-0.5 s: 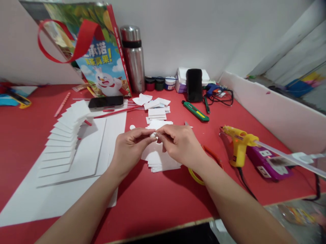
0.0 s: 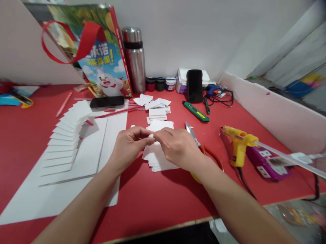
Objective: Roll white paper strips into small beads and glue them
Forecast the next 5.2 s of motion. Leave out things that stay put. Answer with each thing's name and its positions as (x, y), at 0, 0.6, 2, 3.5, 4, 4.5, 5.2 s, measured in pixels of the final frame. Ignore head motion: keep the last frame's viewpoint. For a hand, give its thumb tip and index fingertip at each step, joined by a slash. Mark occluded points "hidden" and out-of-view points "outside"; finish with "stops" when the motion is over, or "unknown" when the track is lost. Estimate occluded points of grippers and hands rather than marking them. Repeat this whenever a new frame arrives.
small white rolled paper bead: (151, 136) (154, 136) (154, 132) (159, 134) (165, 135) (169, 142) (168, 141)
yellow hot glue gun: (239, 140) (239, 140) (239, 140) (239, 140) (239, 140) (249, 141) (238, 165)
left hand: (141, 137)/(140, 134) (143, 138)/(144, 133) (140, 134)/(145, 127) (145, 135)/(146, 132) (147, 136)/(148, 135) (151, 141)/(151, 140) (153, 143)/(152, 139)
right hand: (148, 139)/(141, 140) (138, 135)/(139, 137) (141, 131)/(139, 133) (156, 122)/(156, 130) (211, 173)/(209, 178) (218, 148)/(224, 148) (201, 171)/(191, 170)

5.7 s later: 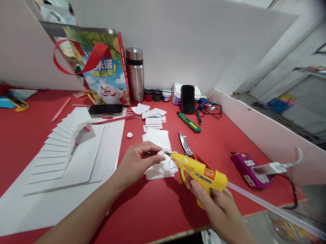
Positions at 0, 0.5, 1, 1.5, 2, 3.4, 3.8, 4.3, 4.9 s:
yellow hot glue gun: (201, 174) (200, 173) (200, 174) (204, 173) (205, 175) (203, 176) (208, 176) (200, 174) (206, 171)
right hand: (178, 181)/(172, 188) (176, 180)/(172, 188) (176, 180)/(172, 190) (178, 179)/(177, 193) (180, 182)/(175, 189) (177, 182)/(173, 194) (182, 182)/(175, 188) (174, 183)/(168, 182) (180, 176)/(176, 187)

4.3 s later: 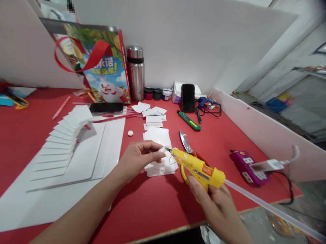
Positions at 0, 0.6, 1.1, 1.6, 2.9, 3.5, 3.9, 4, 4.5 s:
small white rolled paper bead: (162, 151) (164, 147) (163, 147) (164, 147) (160, 146) (157, 147) stops
yellow hot glue gun: (200, 170) (207, 167) (221, 147) (222, 145) (218, 142) stops
right hand: (175, 180)/(168, 179) (181, 172)/(177, 183) (198, 149)/(202, 161) (199, 146)/(203, 158) (152, 143)/(151, 145) (152, 144)/(150, 148) stops

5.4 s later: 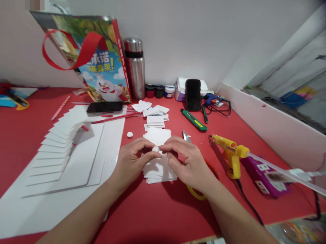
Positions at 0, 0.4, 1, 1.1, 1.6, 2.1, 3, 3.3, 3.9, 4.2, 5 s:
small white rolled paper bead: (155, 150) (155, 149) (154, 149) (154, 149) (153, 147) (151, 145) (153, 147) (153, 147) (151, 143) (146, 140) (150, 147)
left hand: (145, 151)/(142, 152) (144, 151)/(141, 152) (144, 152)/(140, 152) (143, 151)/(140, 152) (141, 150)/(138, 149) (141, 147)/(138, 147) (143, 148)/(140, 146) (143, 149)/(140, 148) (138, 143)/(136, 141) (133, 137)/(131, 139) (134, 139)/(135, 144)
right hand: (155, 153)/(144, 152) (155, 154)/(142, 150) (153, 155)/(141, 150) (153, 155)/(141, 150) (152, 157)/(138, 149) (152, 157)/(135, 147) (150, 155)/(139, 147) (150, 155)/(139, 146) (151, 157)/(138, 140) (148, 157)/(141, 144) (147, 151)/(137, 148)

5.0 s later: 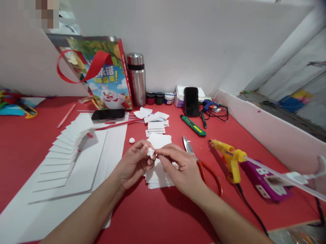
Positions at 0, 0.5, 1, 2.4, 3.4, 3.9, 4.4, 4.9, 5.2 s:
small white rolled paper bead: (151, 152) (155, 155) (158, 156) (154, 154) (147, 144) (146, 144) (151, 149) (151, 154) (153, 157)
left hand: (136, 145)/(137, 149) (140, 149)/(139, 152) (142, 150)/(141, 151) (139, 148)/(137, 150) (132, 143)/(130, 143) (129, 140)/(128, 141) (136, 142)/(132, 145) (138, 154)/(137, 141) (141, 159)/(139, 143)
right hand: (148, 156)/(138, 153) (144, 155)/(144, 155) (147, 152)/(148, 156) (148, 167)/(136, 155) (139, 161)/(129, 142) (142, 153)/(131, 142) (139, 158)/(131, 151) (148, 150)/(143, 150) (144, 157)/(139, 156)

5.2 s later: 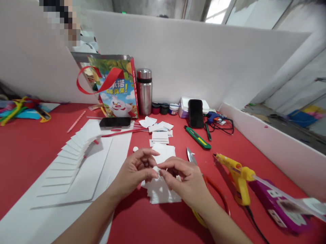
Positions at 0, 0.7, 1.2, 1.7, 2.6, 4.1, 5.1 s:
small white rolled paper bead: (156, 170) (155, 166) (156, 166) (158, 163) (159, 164) (165, 173) (165, 181)
scissors with yellow and red handles: (198, 169) (198, 169) (198, 169) (198, 169) (198, 169) (211, 207) (196, 209)
left hand: (144, 172)/(143, 154) (143, 166)/(142, 157) (143, 164)/(143, 157) (145, 167)/(145, 158) (146, 165)/(146, 153) (148, 171)/(150, 158) (151, 179)/(155, 162)
right hand: (148, 170)/(142, 168) (152, 172)/(141, 166) (150, 176)/(139, 168) (153, 165)/(146, 162) (152, 166)/(148, 165) (185, 215)/(192, 190) (185, 214)/(179, 190)

